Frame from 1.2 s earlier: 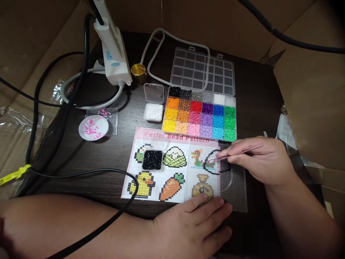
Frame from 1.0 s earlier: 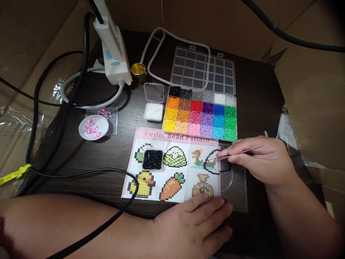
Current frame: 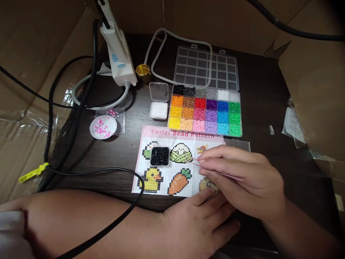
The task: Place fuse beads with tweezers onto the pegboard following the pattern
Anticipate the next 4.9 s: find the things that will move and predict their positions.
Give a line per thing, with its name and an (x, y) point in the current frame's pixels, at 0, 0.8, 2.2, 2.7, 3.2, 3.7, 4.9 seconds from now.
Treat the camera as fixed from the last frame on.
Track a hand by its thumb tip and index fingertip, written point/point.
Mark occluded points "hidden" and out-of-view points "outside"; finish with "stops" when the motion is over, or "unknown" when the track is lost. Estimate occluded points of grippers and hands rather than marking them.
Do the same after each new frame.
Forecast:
pink tweezers: (215, 170) (222, 151) (254, 147) (245, 153) stops
right hand: (206, 170)/(197, 172) (211, 152)/(209, 153) (233, 160)/(235, 155) (226, 165)/(227, 161) (224, 165)/(225, 160) (223, 165)/(223, 160) (225, 160)/(227, 159)

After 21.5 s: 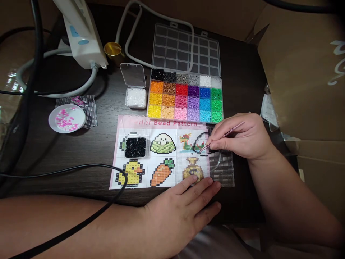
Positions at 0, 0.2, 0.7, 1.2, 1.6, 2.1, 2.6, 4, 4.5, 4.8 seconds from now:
pink tweezers: (222, 137) (223, 136) (233, 124) (261, 158) (239, 184) (233, 178) (232, 178) stops
right hand: (207, 150)/(212, 145) (207, 148)/(212, 144) (219, 130)/(221, 127) (238, 151)/(237, 148) (224, 179)/(224, 169) (219, 173)/(219, 165) (217, 173)/(217, 165) (217, 172)/(214, 164) (218, 173)/(218, 165) (218, 173)/(217, 166)

